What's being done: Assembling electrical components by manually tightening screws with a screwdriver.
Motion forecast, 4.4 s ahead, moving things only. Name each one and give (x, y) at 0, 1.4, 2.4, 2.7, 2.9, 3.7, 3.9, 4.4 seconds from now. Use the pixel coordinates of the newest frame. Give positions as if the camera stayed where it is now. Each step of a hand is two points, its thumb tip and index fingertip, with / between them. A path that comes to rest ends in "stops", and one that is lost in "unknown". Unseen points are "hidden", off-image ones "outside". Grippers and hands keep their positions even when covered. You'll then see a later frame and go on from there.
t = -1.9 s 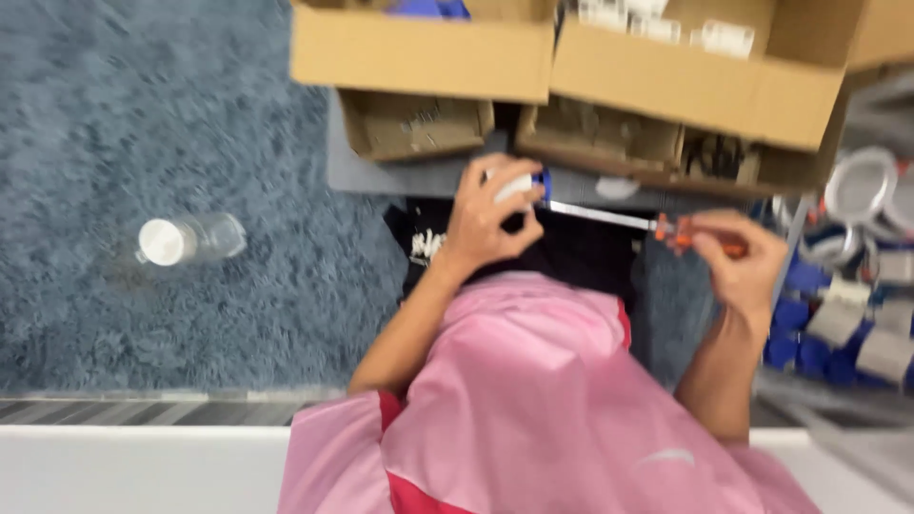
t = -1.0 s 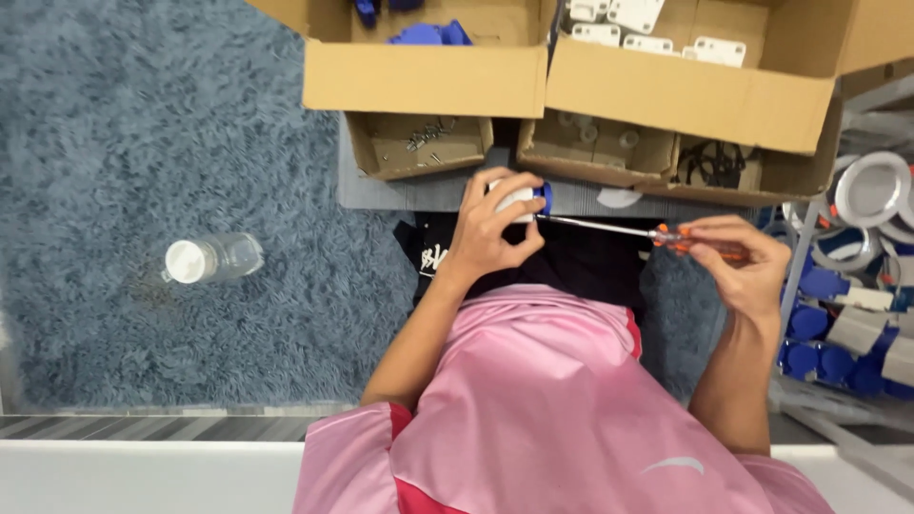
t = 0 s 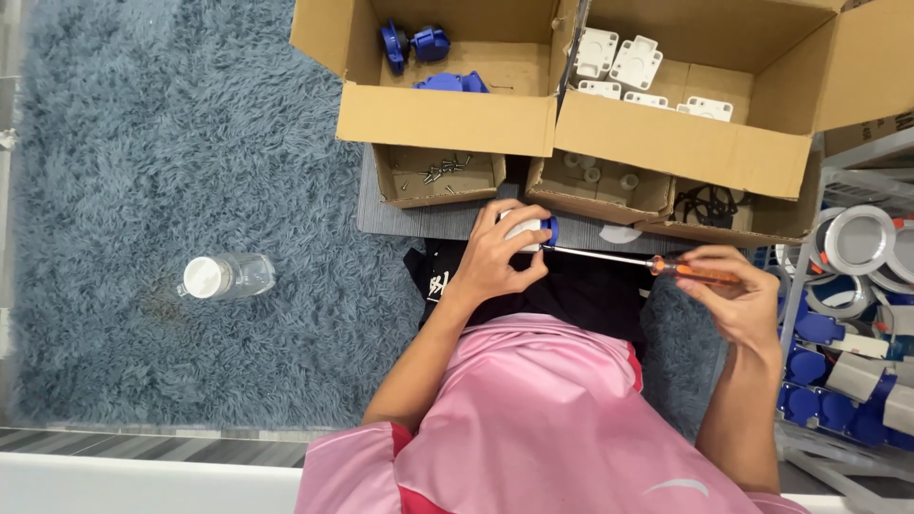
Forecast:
right hand: (678, 288)/(691, 267) (686, 268)/(682, 250) (688, 269)/(692, 259) (702, 254)/(681, 256) (690, 265)/(691, 255) (696, 266)/(696, 251) (697, 255)/(691, 251) (701, 252)/(686, 252)

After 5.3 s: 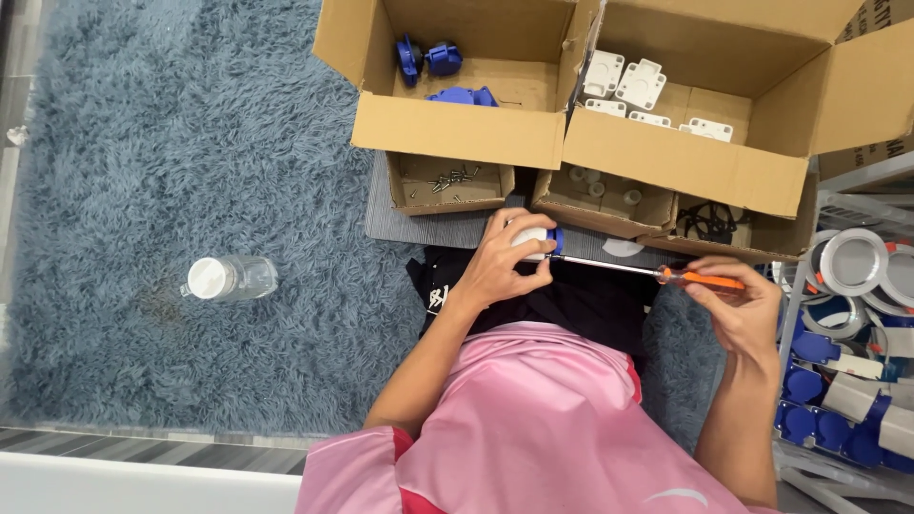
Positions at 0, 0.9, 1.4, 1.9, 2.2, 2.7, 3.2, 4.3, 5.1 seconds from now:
left hand: (545, 258)/(553, 250) (550, 254)/(553, 246) (553, 252)/(554, 248) (481, 189)/(476, 189) (527, 239)/(517, 223) (551, 260)/(545, 218) (533, 263)/(541, 237) (548, 261)/(552, 241) (547, 260)/(548, 247)
right hand: (687, 289)/(700, 274) (692, 300)/(702, 288) (704, 302)/(716, 291) (708, 300)/(720, 289) (705, 297)/(718, 285) (722, 285)/(731, 273) (712, 282)/(720, 277) (700, 275)/(688, 276) (687, 274)/(678, 276)

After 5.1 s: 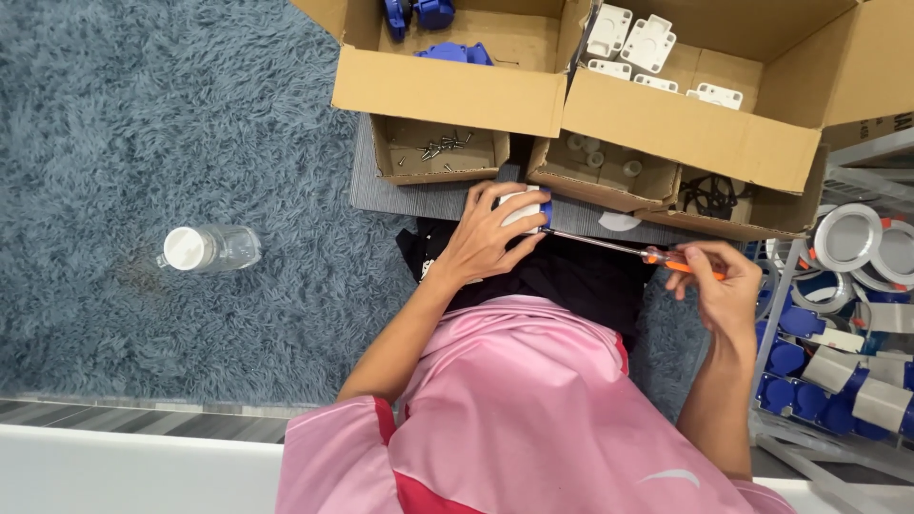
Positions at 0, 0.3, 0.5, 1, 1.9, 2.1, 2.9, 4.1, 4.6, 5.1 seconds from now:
right hand: (687, 249)/(678, 251) (679, 270)/(693, 256) (694, 245)/(675, 243) (677, 270)/(691, 255) (684, 249)/(678, 245) (681, 260)/(691, 249) (670, 266)/(682, 244) (689, 250)/(686, 251) stops

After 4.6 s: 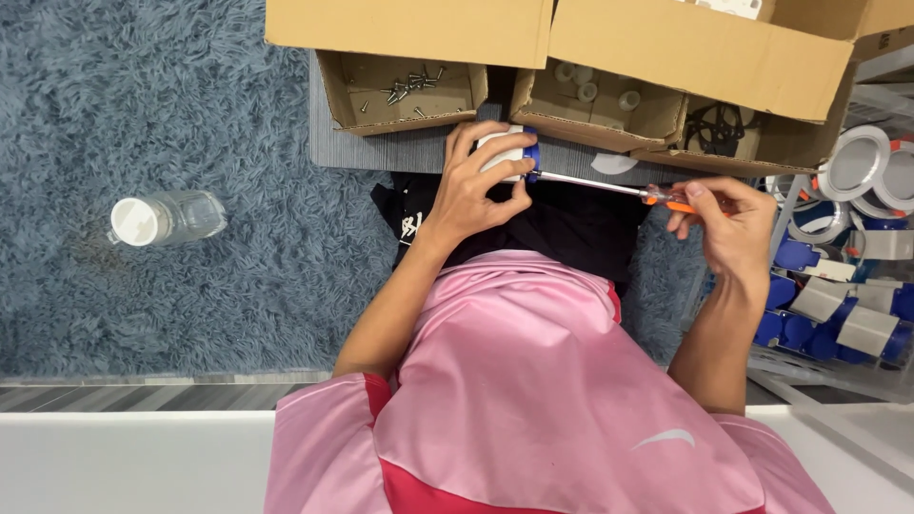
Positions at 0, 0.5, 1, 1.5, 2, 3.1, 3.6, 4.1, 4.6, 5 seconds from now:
right hand: (688, 183)/(677, 189) (692, 187)/(685, 192) (697, 178)/(682, 198) (666, 213)/(684, 184) (678, 210)/(689, 197) (686, 190)/(679, 193) (683, 193)/(674, 178) (683, 193)/(684, 184) (685, 198)/(690, 193) (692, 202)/(697, 196)

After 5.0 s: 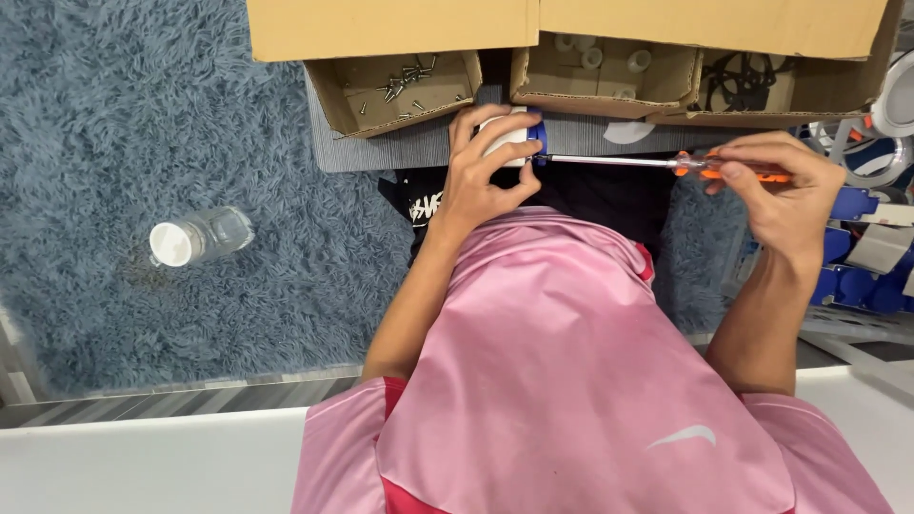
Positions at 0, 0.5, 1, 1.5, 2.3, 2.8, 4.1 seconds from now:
orange-handled screwdriver: (677, 164) (673, 155) (669, 158) (667, 160) (670, 159) (671, 162) (580, 211)
left hand: (527, 161)/(540, 149) (527, 158)/(539, 145) (525, 154)/(539, 146) (523, 153)/(538, 147) (525, 152)/(537, 148) (526, 161)/(534, 158) (448, 106)/(448, 92)
right hand: (719, 160)/(724, 154) (702, 167)/(718, 145) (706, 164)/(703, 148) (721, 139)/(704, 150) (707, 171)/(715, 150) (703, 177)/(717, 162) (598, 216)/(591, 200)

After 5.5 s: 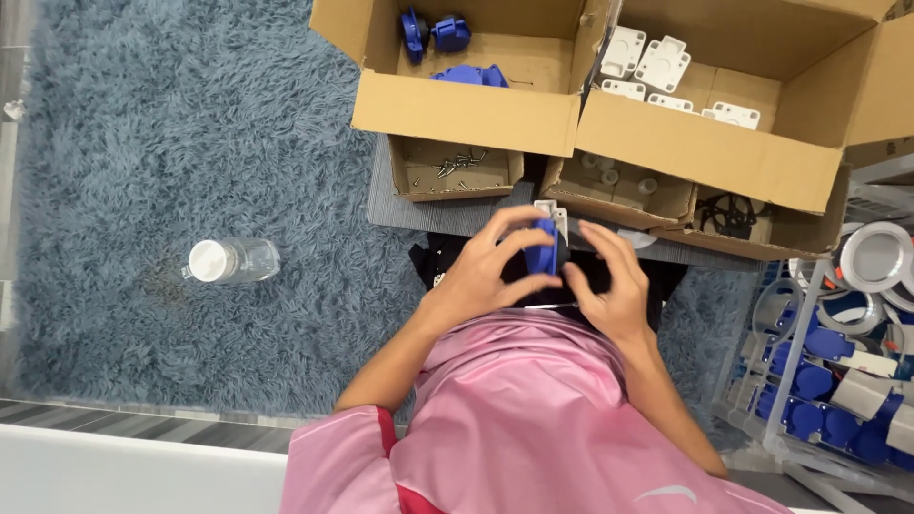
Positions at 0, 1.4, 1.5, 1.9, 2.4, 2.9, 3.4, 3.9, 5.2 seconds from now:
blue socket cap with black core: (543, 248) (500, 245) (499, 245) (498, 231) (490, 234) (479, 237) (492, 243) stops
small slim gray screwdriver: hidden hidden hidden hidden hidden (576, 285) (547, 260) (536, 255) (541, 266)
left hand: (558, 280)/(557, 238) (482, 252)/(507, 223) (480, 245)/(507, 219) (468, 225)/(501, 206) (473, 224)/(498, 209) (463, 221)/(485, 213) (464, 219)/(498, 224) (471, 222)/(510, 229) (467, 238)/(519, 232)
right hand: (566, 261)/(582, 225) (828, 244)/(828, 236) (785, 232)/(803, 215) (561, 299)/(555, 290) (566, 310)/(562, 296) (599, 301)/(590, 292) (581, 279)/(560, 260) (584, 269)/(554, 257) (565, 279)/(552, 264)

